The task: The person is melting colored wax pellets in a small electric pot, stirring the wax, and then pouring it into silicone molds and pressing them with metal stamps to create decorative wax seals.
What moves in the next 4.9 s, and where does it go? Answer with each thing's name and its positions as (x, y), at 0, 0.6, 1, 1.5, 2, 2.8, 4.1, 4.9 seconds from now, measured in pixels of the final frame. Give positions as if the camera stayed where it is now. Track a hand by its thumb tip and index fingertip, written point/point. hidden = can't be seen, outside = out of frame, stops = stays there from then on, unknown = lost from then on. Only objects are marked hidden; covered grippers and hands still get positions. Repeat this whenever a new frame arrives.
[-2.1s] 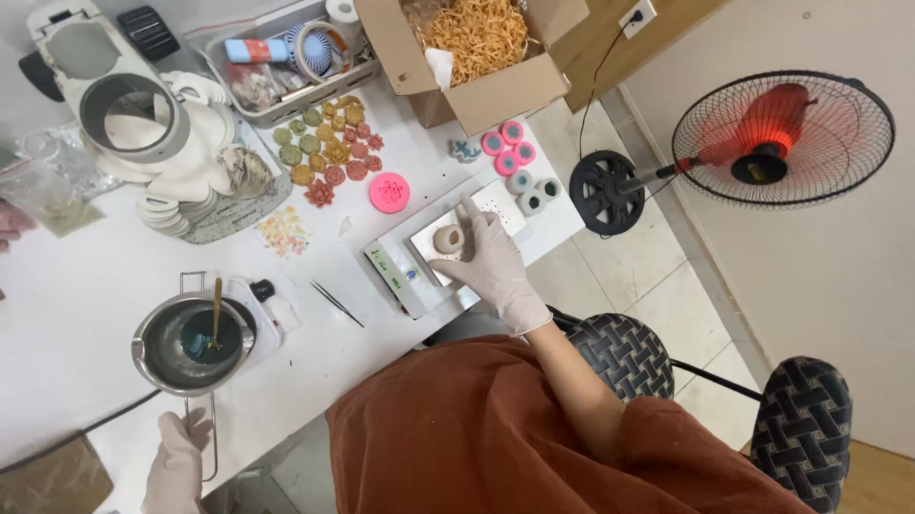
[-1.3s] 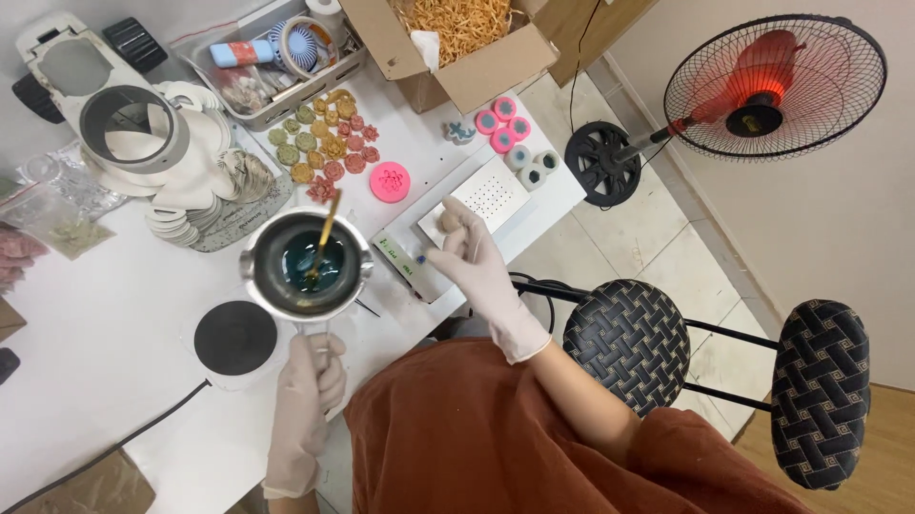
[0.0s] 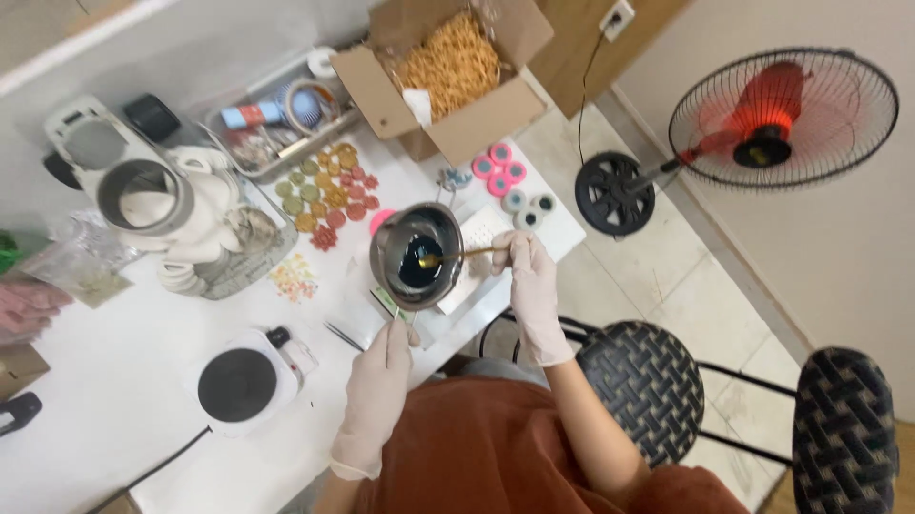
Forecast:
steel melting pot with wire handle: (417, 256) (385, 251) (386, 247) (399, 253) (414, 257) (424, 245) (406, 241) (400, 241)
long gold spoon: (465, 254) (419, 240) (419, 235) (440, 237) (462, 246) (475, 245) (489, 251) (492, 257)
left hand: (399, 329)/(411, 340) (374, 318)/(396, 333) (377, 310)/(400, 324) (386, 318)/(408, 329) (391, 328)/(406, 339) (405, 316)/(411, 326) (390, 315)/(401, 325) (384, 315)/(396, 322)
right hand: (517, 236)/(497, 246) (466, 218)/(445, 229) (462, 210)/(443, 221) (486, 215)/(463, 223) (518, 227)/(495, 237) (521, 228)/(496, 237) (549, 234)/(524, 240) (543, 248)/(528, 256)

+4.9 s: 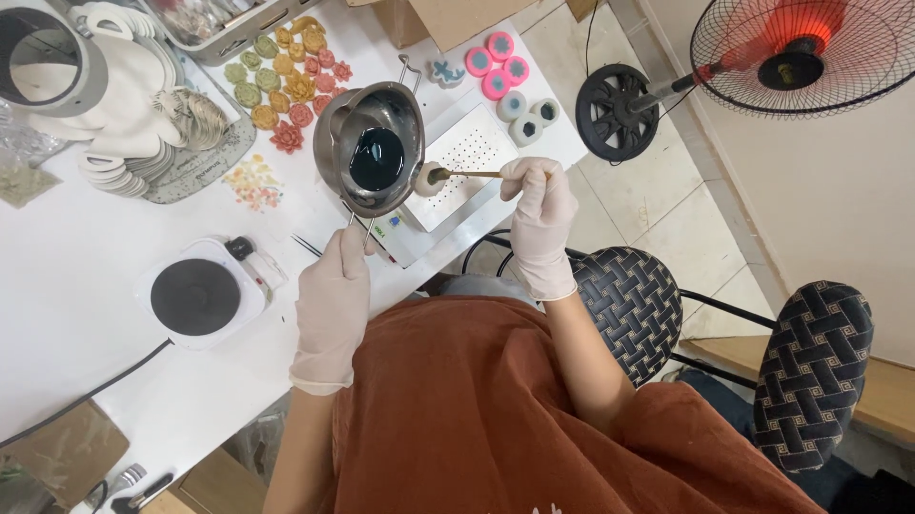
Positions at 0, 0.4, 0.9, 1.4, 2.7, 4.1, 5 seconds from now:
steel melting pot with wire handle: (370, 148) (376, 151) (401, 152) (395, 152) (384, 150) stops
long gold spoon: (479, 174) (483, 165) (465, 161) (468, 165) (485, 171) (482, 170) (473, 164)
left hand: (351, 235)/(367, 243) (357, 236)/(370, 246) (380, 236)/(386, 248) (374, 232)/(380, 241) (364, 232)/(372, 239) stops
right hand: (537, 164)/(519, 172) (550, 153)/(525, 159) (519, 143)/(490, 152) (534, 147)/(506, 154) (547, 163)/(524, 170) (549, 155)/(521, 162) (543, 153)/(519, 159)

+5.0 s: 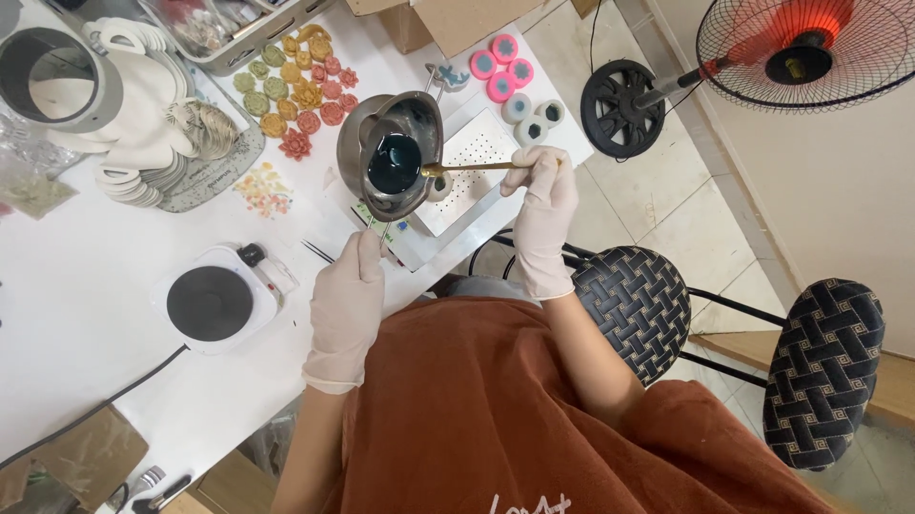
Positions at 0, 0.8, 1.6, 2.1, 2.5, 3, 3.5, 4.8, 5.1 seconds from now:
right hand: (548, 154)/(524, 161) (539, 149)/(512, 156) (554, 163)/(533, 172) (548, 157)/(528, 166) (523, 147)/(498, 156) (547, 148)/(520, 155) (559, 156)/(534, 166) (528, 146)/(500, 154) (546, 149)/(520, 155)

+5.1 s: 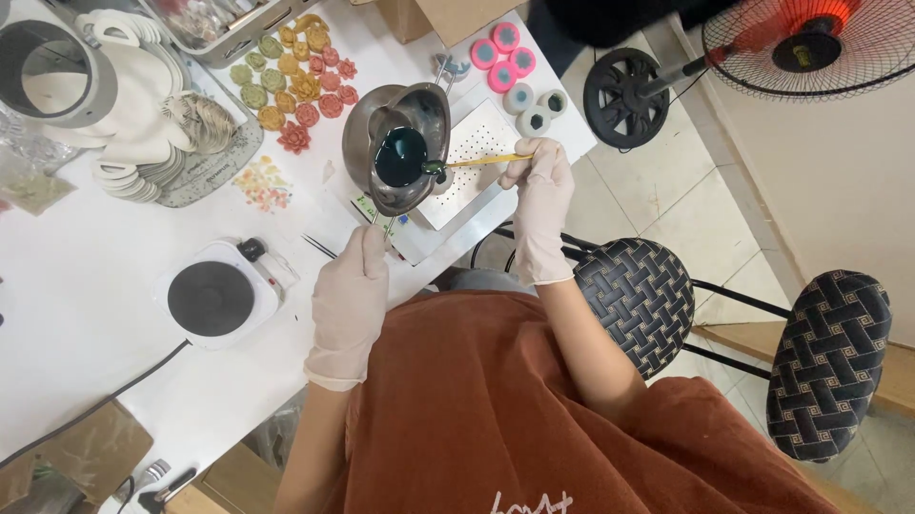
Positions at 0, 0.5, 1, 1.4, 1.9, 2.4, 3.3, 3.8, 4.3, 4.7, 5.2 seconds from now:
left hand: (378, 234)/(380, 240) (367, 229)/(375, 233) (370, 227)/(376, 232) (384, 232)/(388, 240) (380, 229)/(386, 235) (361, 224)/(370, 228) (378, 231)/(382, 237) (386, 233)/(389, 239) (368, 230)/(371, 233) (367, 230)/(371, 233) (381, 234)/(385, 240)
right hand: (548, 143)/(521, 150) (560, 149)/(533, 160) (527, 175)/(518, 184) (525, 139)/(499, 147) (542, 140)/(516, 147) (555, 150)/(528, 159) (529, 148)/(508, 155) (538, 143)/(511, 149) (556, 155)/(528, 161) (543, 170)/(529, 177) (541, 150)/(518, 157)

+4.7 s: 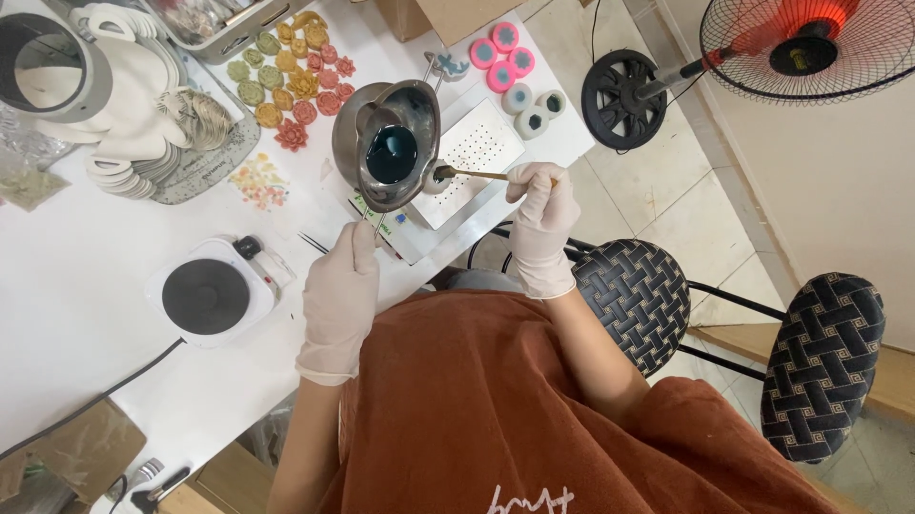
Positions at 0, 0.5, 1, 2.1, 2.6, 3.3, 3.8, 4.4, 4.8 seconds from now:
steel melting pot with wire handle: (387, 144) (404, 150) (418, 153) (389, 145) (413, 150) (396, 148) (380, 145) (395, 148) (420, 154)
long gold spoon: (485, 176) (470, 163) (468, 168) (484, 179) (474, 163) (484, 169) (494, 173) (486, 168) (471, 169)
left hand: (367, 229)/(371, 231) (381, 233)/(384, 239) (393, 235)/(395, 246) (368, 229)/(373, 236) (390, 234)/(391, 242) (374, 230)/(380, 236) (360, 228)/(373, 235) (373, 231)/(381, 238) (393, 240)/(390, 243)
right hand: (543, 168)/(528, 176) (540, 148)/(518, 156) (534, 152)/(507, 158) (533, 176)/(521, 185) (536, 151)/(512, 159) (552, 154)/(526, 159) (556, 163)/(533, 168) (547, 164)/(529, 170) (527, 154)/(503, 162)

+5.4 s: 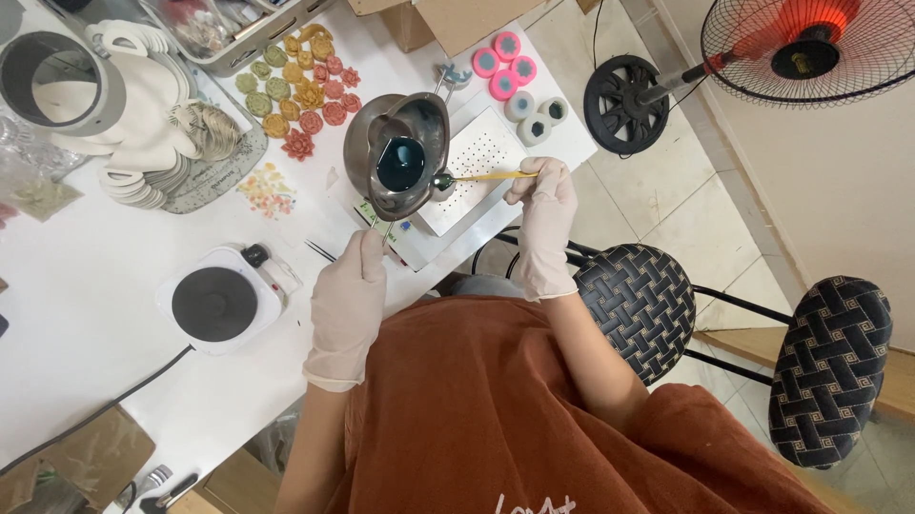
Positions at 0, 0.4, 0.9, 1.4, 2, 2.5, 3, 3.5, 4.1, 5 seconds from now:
steel melting pot with wire handle: (397, 154) (389, 152) (394, 150) (424, 158) (398, 153) (383, 149) (387, 148) (410, 155) (410, 157) (382, 150)
long gold spoon: (486, 177) (493, 178) (486, 183) (476, 172) (486, 173) (494, 176) (490, 171) (471, 165) (479, 169) (484, 181)
left hand: (376, 238)/(378, 242) (367, 234)/(372, 239) (374, 233)/(375, 238) (396, 243)/(390, 241) (375, 235)/(381, 240) (363, 230)/(374, 237) (366, 229)/(374, 235) (386, 240)/(380, 253) (383, 238)/(388, 243) (360, 230)/(374, 241)
right hand: (552, 162)/(525, 168) (558, 167)/(533, 175) (532, 181)/(521, 188) (534, 157)/(507, 164) (555, 159)/(528, 166) (558, 165)/(533, 172) (544, 169)/(528, 175) (528, 148)/(501, 157) (548, 153)/(520, 158) (532, 179)/(521, 188)

